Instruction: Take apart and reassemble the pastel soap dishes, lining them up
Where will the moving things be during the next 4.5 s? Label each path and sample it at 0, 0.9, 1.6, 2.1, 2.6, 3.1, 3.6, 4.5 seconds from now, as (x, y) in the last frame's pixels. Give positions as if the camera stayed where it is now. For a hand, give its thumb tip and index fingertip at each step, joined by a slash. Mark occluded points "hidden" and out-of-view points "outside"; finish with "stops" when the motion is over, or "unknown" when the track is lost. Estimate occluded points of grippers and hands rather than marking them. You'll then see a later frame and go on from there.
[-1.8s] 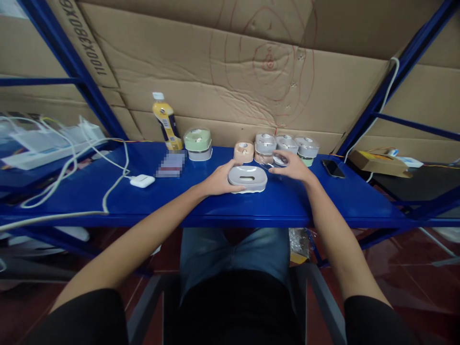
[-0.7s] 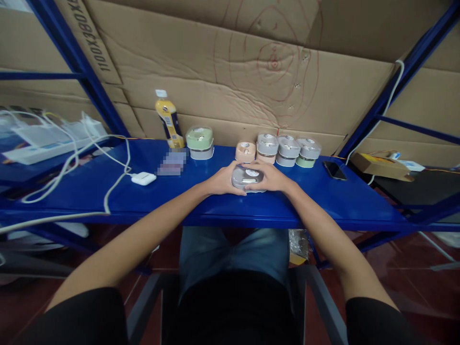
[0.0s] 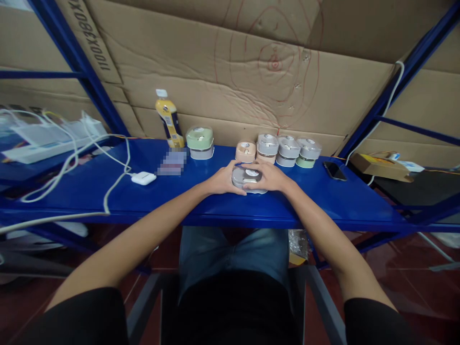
grey soap dish: (249, 181) (245, 141) stops
green soap dish: (199, 138) (199, 138) (205, 137) (250, 169) (250, 179) (247, 182) (247, 182) (249, 178)
clear soap dish lid: (249, 174) (245, 136) (247, 137) hidden hidden hidden hidden hidden
clear soap dish lid: hidden hidden hidden (250, 165) (252, 168) (274, 169) (275, 170) (249, 172)
green slotted soap dish insert: hidden hidden hidden hidden (249, 178) (241, 167) (225, 163) (249, 178)
left hand: (247, 195)/(245, 163) (253, 144)/(235, 135) (220, 136)/(191, 126) (245, 184)/(245, 151) (247, 193)/(248, 160) (238, 176)/(238, 171) (227, 174)/(221, 167) (249, 192)/(246, 158)
right hand: (243, 189)/(238, 167) (277, 147)/(268, 152) (276, 148)/(267, 154) (246, 183)/(249, 151) (249, 177)/(251, 160) (266, 177)/(272, 165) (271, 183)/(273, 165) (247, 187)/(238, 163)

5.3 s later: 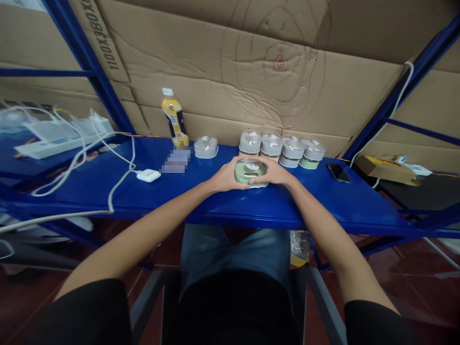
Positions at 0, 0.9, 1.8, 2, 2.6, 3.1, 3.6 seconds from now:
green soap dish: (252, 176) (228, 156) (229, 149) stops
grey soap dish: (206, 147) (206, 147) (207, 155) (219, 171) (253, 178) (253, 183) (253, 183)
clear soap dish lid: hidden hidden hidden (216, 167) (252, 173) (279, 163) (277, 170)
grey slotted soap dish insert: hidden hidden hidden hidden hidden (252, 173) (229, 164)
left hand: (250, 189)/(247, 160) (233, 167)/(217, 152) (217, 166)/(209, 153) (226, 184)/(219, 171) (253, 192)/(251, 161) (248, 181)/(249, 176) (230, 171)/(224, 169)
right hand: (249, 183)/(246, 159) (246, 175)/(249, 161) (248, 173)/(250, 167) (246, 175)/(249, 158) (245, 187)/(246, 165) (268, 170)/(272, 161) (272, 182)/(274, 163)

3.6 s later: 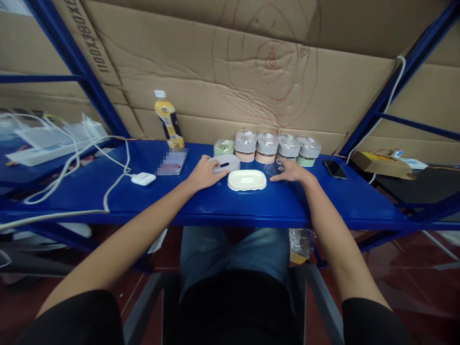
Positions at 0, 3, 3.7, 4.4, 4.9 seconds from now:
grey soap dish: (246, 141) (231, 142) (219, 141) stops
green soap dish: (224, 148) (211, 155) (198, 155) stops
grey soap dish: (247, 180) (209, 140) (196, 139) stops
grey soap dish: (309, 148) (294, 147) (283, 143) (248, 164) (245, 177)
green soap dish: (306, 162) (291, 161) (279, 159) (282, 154) (282, 154)
grey soap dish: (289, 146) (274, 145) (263, 143) stops
grey soap dish: (267, 143) (253, 143) (241, 141) stops
peach soap dish: (245, 157) (231, 157) (219, 156) stops
peach soap dish: (265, 158) (252, 158) (241, 157) stops
grey soap dish: hidden (273, 160) (262, 159) stops
clear soap dish lid: hidden hidden hidden (249, 159) (246, 172)
left hand: (227, 172)/(221, 169) (205, 133)/(199, 133) (188, 134)/(186, 134) (235, 171)/(233, 146) (248, 193)/(247, 159)
right hand: (269, 181)/(271, 162) (301, 140)/(298, 141) (275, 152)/(294, 139) (261, 175)/(254, 152) (242, 192)/(237, 163)

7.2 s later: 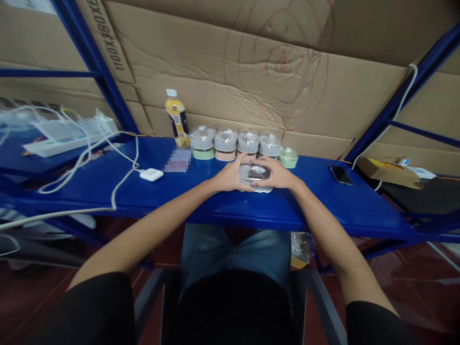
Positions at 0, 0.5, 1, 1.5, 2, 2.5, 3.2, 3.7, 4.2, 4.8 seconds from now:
grey soap dish: (256, 179) (254, 178) (253, 175) (250, 178) (309, 176) (304, 158) stops
green soap dish: (288, 157) (288, 157) (288, 157) (288, 157) (288, 157) (288, 157) (293, 177) (247, 179) (250, 185) (250, 185)
clear soap dish lid: hidden hidden hidden hidden hidden hidden hidden (246, 173) (272, 163) (274, 172)
green slotted soap dish insert: hidden hidden hidden hidden hidden hidden hidden hidden (250, 176) (228, 162)
left hand: (253, 192)/(250, 151) (253, 191)/(249, 154) (252, 187)/(249, 156) (248, 193)/(248, 160) (247, 186)/(246, 165) (247, 185)/(246, 168) (248, 188)/(247, 168) (248, 194)/(249, 161) (250, 186)/(250, 181) (231, 172)/(224, 169)
right hand: (252, 186)/(244, 164) (250, 186)/(242, 163) (250, 185)/(240, 162) (247, 189)/(240, 164) (308, 172)/(319, 169) (303, 153)/(315, 151) (279, 172)/(295, 165) (240, 188)/(238, 165) (267, 173)/(271, 161) (269, 183)/(270, 167)

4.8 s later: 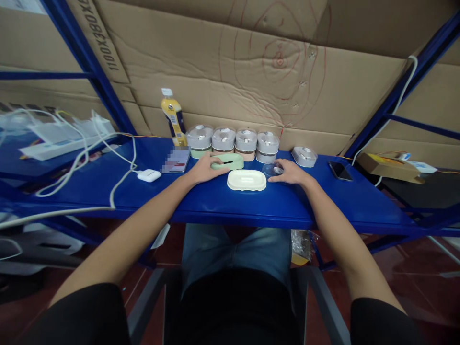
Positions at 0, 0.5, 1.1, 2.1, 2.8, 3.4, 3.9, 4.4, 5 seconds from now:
green soap dish: (247, 180) (247, 180) (249, 177) (251, 178) (260, 177) (260, 178) (272, 180) (285, 154) (285, 154)
clear soap dish lid: (273, 170) (282, 154) (250, 170) hidden hidden hidden hidden hidden hidden
green slotted soap dish insert: (227, 161) (249, 174) hidden hidden hidden hidden hidden hidden hidden
left hand: (230, 170)/(222, 167) (247, 187)/(246, 171) (249, 191)/(245, 155) (248, 192)/(246, 163) (249, 187)/(251, 169) (249, 187)/(254, 164) (249, 187)/(255, 167) (249, 187)/(251, 177) (249, 186)/(249, 179)
right hand: (268, 181)/(270, 165) (272, 165)/(273, 147) (245, 183)/(236, 162) (252, 189)/(251, 166) (260, 181)/(262, 163) (262, 185)/(262, 166) (273, 189)/(279, 168) (292, 160)/(296, 155) (262, 146)/(276, 139)

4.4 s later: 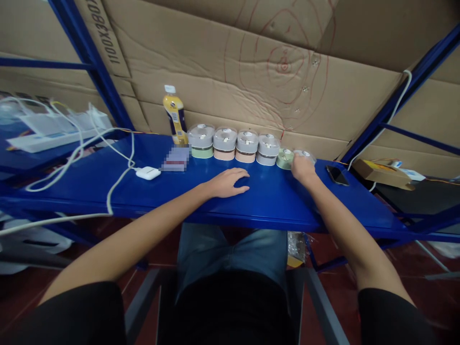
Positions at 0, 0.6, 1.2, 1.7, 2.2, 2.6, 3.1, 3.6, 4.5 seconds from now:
grey soap dish: (268, 145) (268, 144) (248, 174) (249, 177) stops
clear soap dish lid: hidden hidden (248, 169) (249, 169) (276, 161) (272, 171) (279, 156) (251, 175) (249, 174)
grey slotted soap dish insert: hidden hidden hidden hidden (243, 166) (231, 164) (250, 173) hidden hidden
left hand: (249, 188)/(250, 179) (249, 188)/(249, 180) (242, 182)/(240, 157) (246, 191)/(244, 157) (241, 174)/(241, 171) (233, 174)/(225, 169) (250, 188)/(247, 166) (251, 196)/(246, 157) (249, 196)/(246, 159)
right hand: (291, 164)/(295, 159) (262, 149)/(276, 142) (260, 186)/(250, 163) (245, 183)/(245, 158) (267, 171)/(272, 160) (269, 183)/(270, 165) (269, 168)/(271, 150) (248, 190)/(241, 165) (245, 189)/(241, 166)

